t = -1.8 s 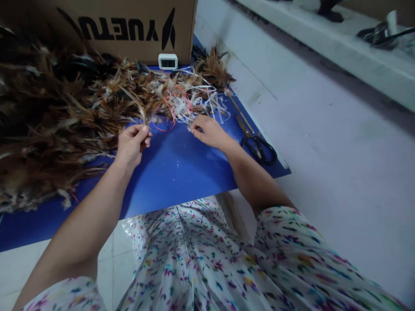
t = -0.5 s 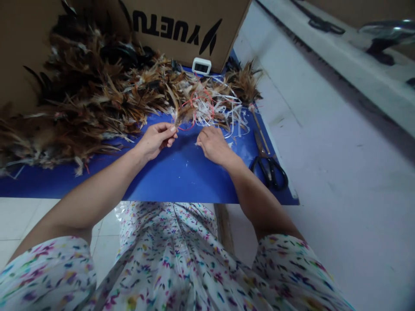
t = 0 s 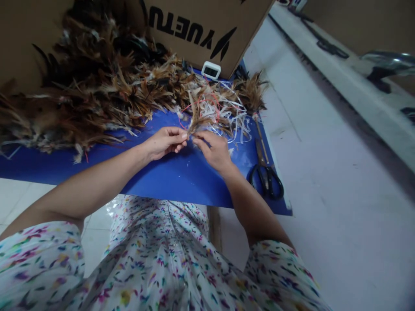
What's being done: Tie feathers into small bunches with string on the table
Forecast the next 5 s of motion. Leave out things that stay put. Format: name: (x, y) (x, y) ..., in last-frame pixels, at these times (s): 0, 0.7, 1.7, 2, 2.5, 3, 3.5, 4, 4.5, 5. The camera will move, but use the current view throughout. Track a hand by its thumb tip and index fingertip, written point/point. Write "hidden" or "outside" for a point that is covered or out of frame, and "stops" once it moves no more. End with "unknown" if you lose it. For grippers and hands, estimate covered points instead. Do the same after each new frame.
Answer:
small bunch of brown feathers: (194, 119) (199, 130) (198, 130) (197, 128) (199, 128) (201, 127) (198, 120) (191, 114) stops
right hand: (194, 140)/(191, 140) (195, 140)/(191, 141) (194, 141)/(189, 144) (197, 140)/(189, 142) (195, 141)/(188, 144) (199, 137)/(193, 138) (223, 125)/(219, 123) (232, 152)/(228, 148) (235, 141)/(230, 141) (226, 146)/(223, 148)

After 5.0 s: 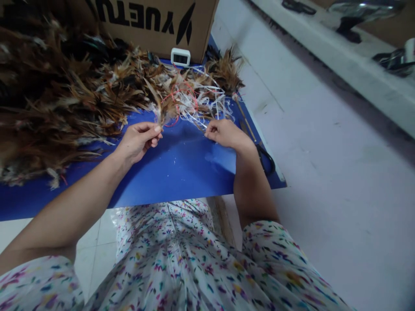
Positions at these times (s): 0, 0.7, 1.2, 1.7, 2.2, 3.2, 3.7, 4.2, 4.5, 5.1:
small bunch of brown feathers: (163, 110) (162, 108) (161, 106) (157, 104) (154, 104) (173, 124) (173, 126) (173, 125) (175, 131) (173, 130)
small dark feather: hidden hidden hidden hidden hidden hidden (178, 67) (191, 82) (199, 108) hidden
left hand: (165, 129)/(159, 132) (164, 130)/(158, 131) (163, 127)/(158, 130) (160, 122)/(156, 126) (156, 119)/(154, 124) (164, 127)/(164, 137) (163, 128)/(164, 138) (164, 128)/(162, 137) (165, 132)/(163, 140) (165, 134)/(162, 139)
right hand: (209, 135)/(207, 137) (212, 117)/(208, 118) (196, 108)/(193, 108) (198, 108)/(194, 105) (202, 97)/(198, 98) (187, 80)/(187, 83) (179, 67)/(182, 69) (195, 85)/(201, 84) (203, 109)/(207, 108) (236, 105)/(233, 105)

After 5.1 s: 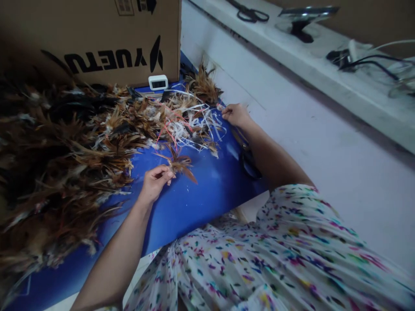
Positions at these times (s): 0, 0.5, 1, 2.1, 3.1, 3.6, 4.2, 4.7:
small bunch of brown feathers: (180, 165) (180, 163) (170, 160) (156, 150) (155, 150) (157, 151) (156, 151) (153, 151)
short white string: hidden hidden (222, 114) (167, 160) (167, 163) (167, 165) (169, 163) (168, 179)
left hand: (175, 173)/(173, 175) (174, 171)/(173, 174) (171, 170)/(166, 171) (164, 163)/(162, 166) stops
right hand: (224, 117)/(221, 117) (219, 116)/(218, 118) (220, 118)/(225, 112) (166, 164)/(170, 163) (172, 166)/(169, 159) (172, 164)/(165, 163) (175, 158)/(175, 160) (168, 169)/(168, 159)

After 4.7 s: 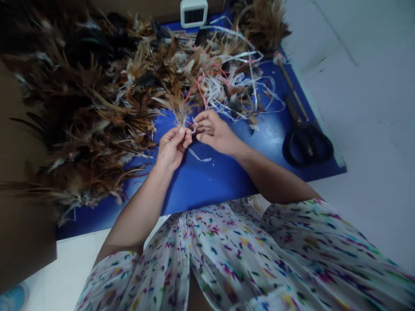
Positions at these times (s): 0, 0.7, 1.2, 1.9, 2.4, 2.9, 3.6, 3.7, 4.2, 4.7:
small bunch of brown feathers: (180, 112) (188, 118) (192, 121) (193, 118) stops
short white string: (193, 149) (201, 150) (210, 152) hidden hidden hidden hidden hidden hidden hidden
tangle of white and red strings: (226, 87) (226, 87) (226, 87) (223, 87) (233, 81) (234, 81) (231, 86) (230, 86) (222, 88) (233, 83)
left hand: (188, 126)/(185, 131) (193, 139)/(189, 140) (196, 143)/(192, 144) (197, 136)/(191, 138) (198, 137)/(193, 138) stops
right hand: (195, 136)/(196, 124) (195, 142)/(193, 142) (198, 137)/(199, 143) (255, 89)/(250, 82) (282, 53)/(279, 54) (283, 49)/(285, 47) (284, 56)/(284, 48) (279, 60)/(272, 52) (247, 68)/(243, 71) (269, 53)/(269, 53)

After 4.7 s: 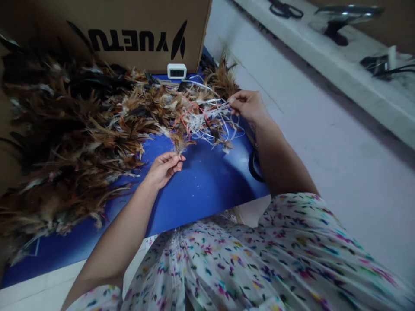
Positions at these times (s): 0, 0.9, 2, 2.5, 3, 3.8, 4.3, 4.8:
right hand: (229, 103)/(228, 102) (221, 136)/(218, 137) (217, 123)/(216, 124) (233, 110)/(226, 110) (208, 129)/(208, 130) (222, 115)/(221, 122) (226, 115)/(229, 114) (220, 123)/(219, 120)

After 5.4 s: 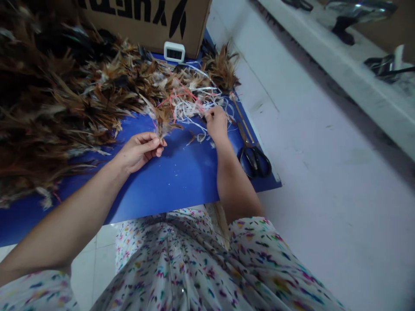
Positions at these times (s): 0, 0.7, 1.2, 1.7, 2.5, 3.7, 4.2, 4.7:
small bunch of brown feathers: (162, 124) (162, 123) (162, 123) (163, 124) (156, 118) (164, 122) (173, 142) (170, 125)
thin white tying string: hidden hidden hidden hidden (189, 142) (166, 138) (166, 141) (162, 139)
left hand: (164, 143)/(157, 145) (164, 143)/(157, 146) (163, 143)/(158, 144) (163, 143)/(159, 144) (161, 138)/(156, 140) (163, 136)/(157, 141) (167, 150)/(167, 152) (164, 138)/(160, 142)
right hand: (207, 114)/(205, 116) (211, 109)/(211, 112) (231, 95)/(225, 103) (225, 100)/(225, 105) (180, 128)/(183, 128) (173, 141)/(171, 144) (166, 138)/(166, 143) (165, 143)/(166, 144)

